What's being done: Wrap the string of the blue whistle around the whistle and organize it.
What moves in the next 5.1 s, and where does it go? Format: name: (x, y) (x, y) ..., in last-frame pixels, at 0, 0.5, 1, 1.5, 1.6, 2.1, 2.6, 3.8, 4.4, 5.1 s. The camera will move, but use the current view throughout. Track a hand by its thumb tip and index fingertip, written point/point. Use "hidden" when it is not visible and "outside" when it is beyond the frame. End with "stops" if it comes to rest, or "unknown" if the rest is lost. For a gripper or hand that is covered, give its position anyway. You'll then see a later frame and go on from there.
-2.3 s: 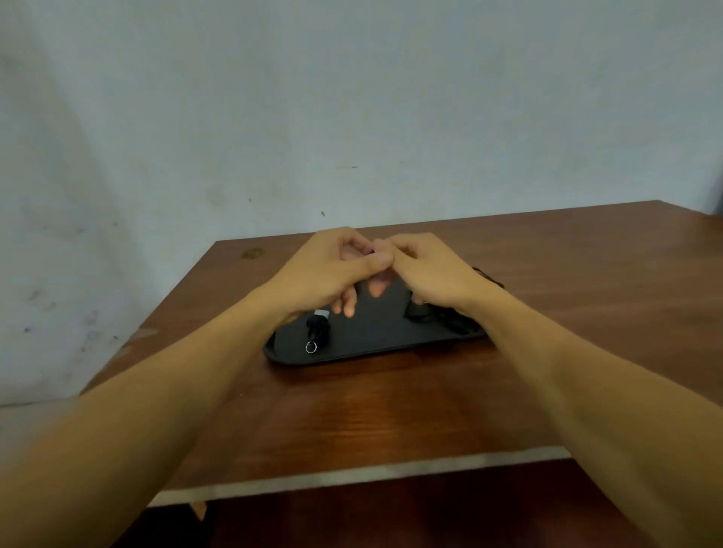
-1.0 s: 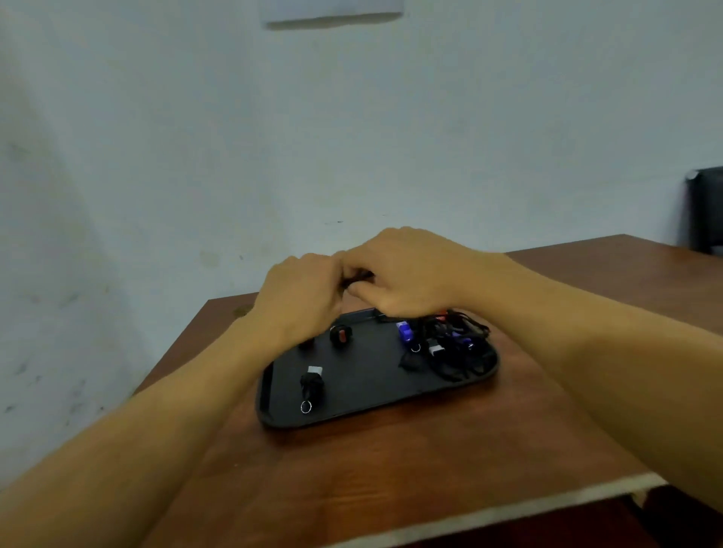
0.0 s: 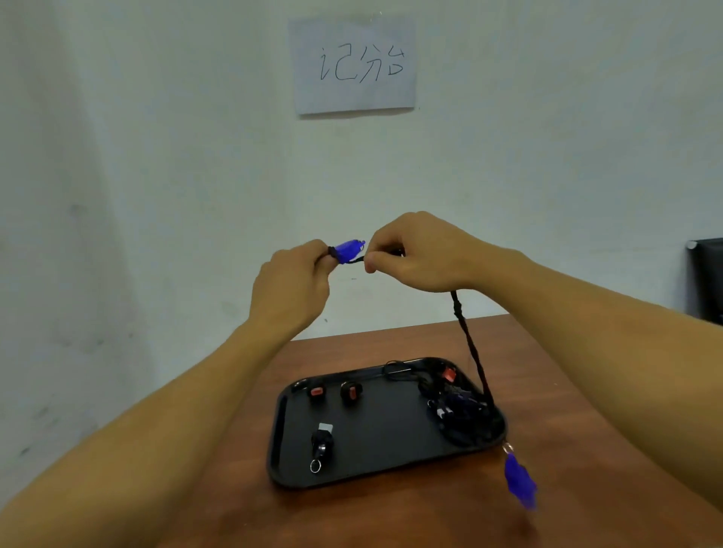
blue whistle with black string: (346, 251) (350, 214) (315, 230) (389, 289) (387, 296) (392, 298) (395, 283) (388, 297) (376, 326) (371, 317)
blue whistle with black string: (521, 480) (446, 453) (474, 400) (404, 385) (412, 397) (438, 426) (408, 437) (408, 439) (414, 340) (441, 383)
left hand: (326, 253)/(326, 266) (346, 227)/(362, 240) (312, 247)/(325, 256) (387, 302)/(397, 316) (387, 307)/(395, 323) (395, 315)/(402, 324) (396, 303)/(406, 311) (383, 309)/(401, 321) (376, 338)/(398, 351) (368, 328)/(388, 340)
right hand: (369, 253)/(369, 271) (388, 229)/(391, 250) (432, 266)/(436, 303) (429, 241)/(415, 271) (429, 238)/(413, 266) (432, 244)/(415, 270) (452, 264)/(435, 290) (393, 311)/(413, 334) (412, 201)/(416, 220) (423, 286)/(427, 306)

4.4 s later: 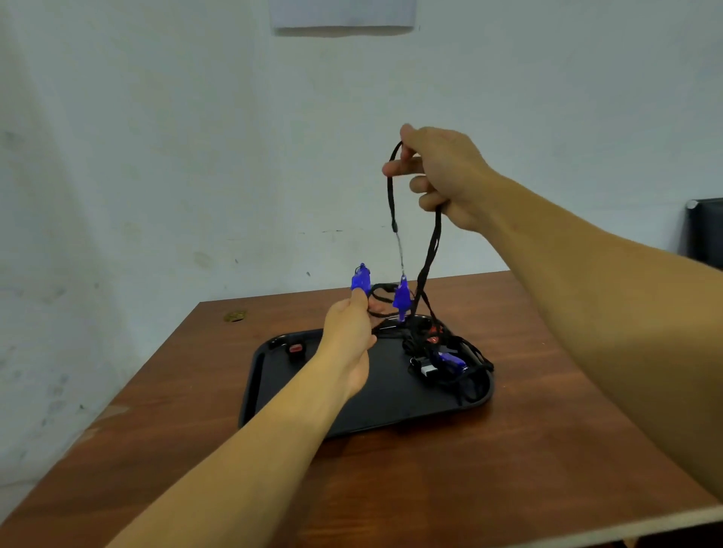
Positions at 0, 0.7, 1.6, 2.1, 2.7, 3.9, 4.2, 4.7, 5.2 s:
blue whistle with black string: (360, 281) (355, 272) (329, 254) (335, 351) (321, 293) (320, 353) (339, 360) (302, 318) (301, 334)
blue whistle with black string: (402, 298) (428, 343) (419, 353) (412, 360) stops
left hand: (360, 295)/(383, 310) (351, 284)/(373, 297) (324, 270)/(324, 287) (314, 338)/(321, 337) (306, 297)/(313, 312) (306, 352)/(303, 355) (317, 353)/(327, 355) (291, 328)/(304, 337) (283, 339)/(282, 350)
right hand: (408, 133)/(411, 157) (415, 238)/(418, 261) (338, 254)/(323, 278) (329, 334)/(354, 348) (319, 317)/(324, 335) (321, 345)/(330, 349) (327, 334)/(341, 350) (313, 342)/(306, 354) (318, 345)/(318, 345)

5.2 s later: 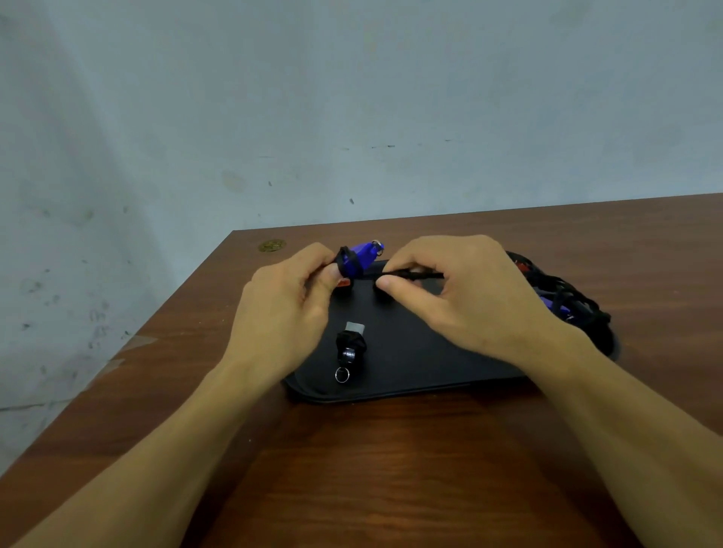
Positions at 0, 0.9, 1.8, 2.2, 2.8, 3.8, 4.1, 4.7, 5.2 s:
blue whistle with black string: (357, 259) (405, 315) (336, 238) (377, 274) (364, 260) (366, 290) (367, 290) (362, 287) (362, 266)
left hand: (333, 266)/(331, 281) (377, 303)/(380, 315) (321, 255)/(330, 280) (363, 284)/(343, 302) (371, 262)/(362, 225) (381, 307)/(372, 278) (380, 304)/(386, 266) (390, 294)/(395, 268) (370, 265)/(359, 262)
right hand: (383, 274)/(381, 275) (392, 281)/(388, 294) (402, 273)/(399, 273) (393, 255)/(388, 255) (385, 263)/(363, 245) (365, 285)/(370, 289) (374, 284)/(369, 288) (386, 267)/(368, 264) (381, 268)/(367, 244)

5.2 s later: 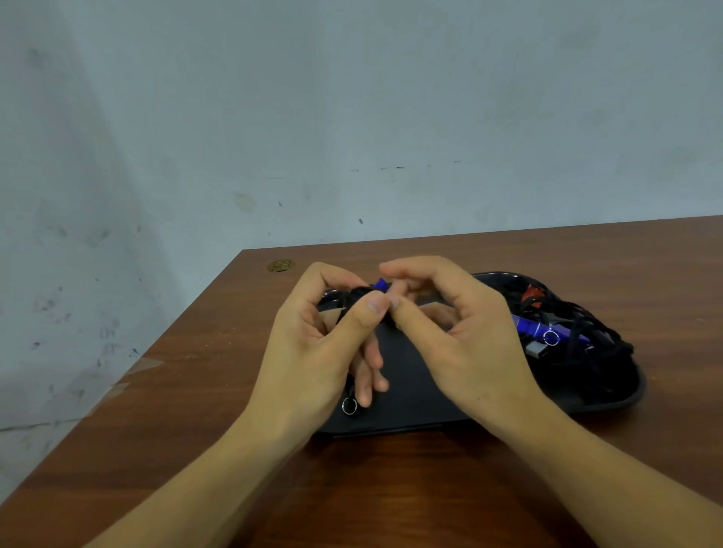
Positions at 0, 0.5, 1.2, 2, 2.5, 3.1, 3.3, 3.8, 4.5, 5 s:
blue whistle with black string: (371, 296) (361, 284) (359, 292) (358, 300) (358, 303) (350, 303) (354, 310) (347, 306) (368, 314) (379, 351)
left hand: (379, 295)/(367, 291) (370, 284)/(343, 287) (350, 272)/(353, 295) (339, 269)/(351, 300) (348, 273)/(360, 298) (366, 280)/(375, 309) (374, 300)/(369, 308) (385, 346)/(362, 307) (406, 328)/(391, 278) (428, 359)/(420, 280)
right hand: (391, 297)/(376, 273) (382, 301)/(372, 282) (360, 306)/(368, 284) (353, 319)/(354, 307) (363, 304)/(361, 307) (384, 292)/(373, 269) (382, 294)/(360, 291) (370, 302)/(332, 303) (389, 318)/(363, 299) (386, 351)/(376, 327)

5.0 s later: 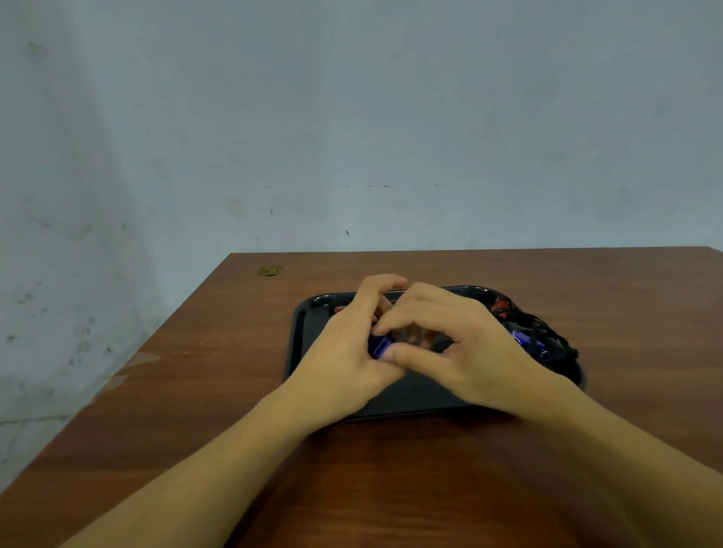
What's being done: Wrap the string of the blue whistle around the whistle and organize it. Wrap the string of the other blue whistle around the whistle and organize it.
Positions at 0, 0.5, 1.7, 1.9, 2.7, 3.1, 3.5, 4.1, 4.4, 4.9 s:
blue whistle with black string: (380, 345) (412, 377) stops
blue whistle with black string: (521, 340) hidden (490, 331) (489, 330) (503, 339) (490, 278) (453, 209) (375, 99) (433, 73) (368, 180)
left hand: (416, 355)/(412, 288) (370, 294)/(370, 296) (373, 282)/(378, 312) (388, 281)/(382, 313) (421, 280)/(412, 301) (439, 271)/(433, 280) (416, 198)/(421, 247) (344, 119)/(366, 151) (382, 120)/(407, 153) (347, 184)/(332, 230)
right hand: (383, 346)/(374, 327) (404, 351)/(420, 368) (484, 333)/(498, 338) (478, 329)/(494, 335) (500, 330)/(508, 334) (490, 278)/(489, 269) (435, 215)/(428, 182) (478, 239)/(478, 245) (430, 151)/(407, 147) (355, 236)/(367, 245)

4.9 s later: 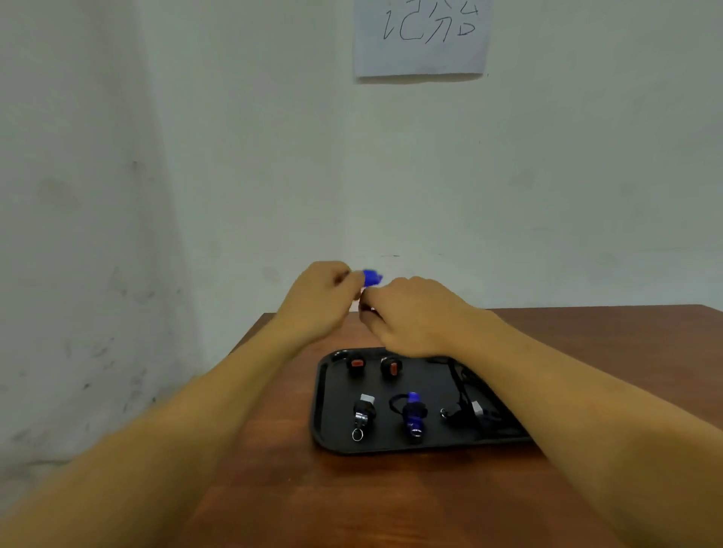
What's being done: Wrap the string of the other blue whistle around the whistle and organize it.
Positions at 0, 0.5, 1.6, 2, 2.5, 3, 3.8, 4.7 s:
blue whistle with black string: (368, 278) (399, 353) (384, 348) (366, 353) (401, 379) (397, 356) (408, 390) (364, 336)
left hand: (358, 272)/(348, 303) (375, 351)/(374, 370) (369, 356)/(375, 369) (357, 357)/(350, 375) (387, 383)/(385, 402) (380, 362)/(391, 376) (393, 390)/(383, 411) (348, 343)/(360, 360)
right hand: (364, 307)/(373, 313) (374, 319)/(383, 332) (384, 342)/(379, 356) (384, 361)/(379, 366) (392, 353)/(405, 370) (393, 352)/(391, 367) (390, 353)/(394, 359) (387, 360)/(380, 358)

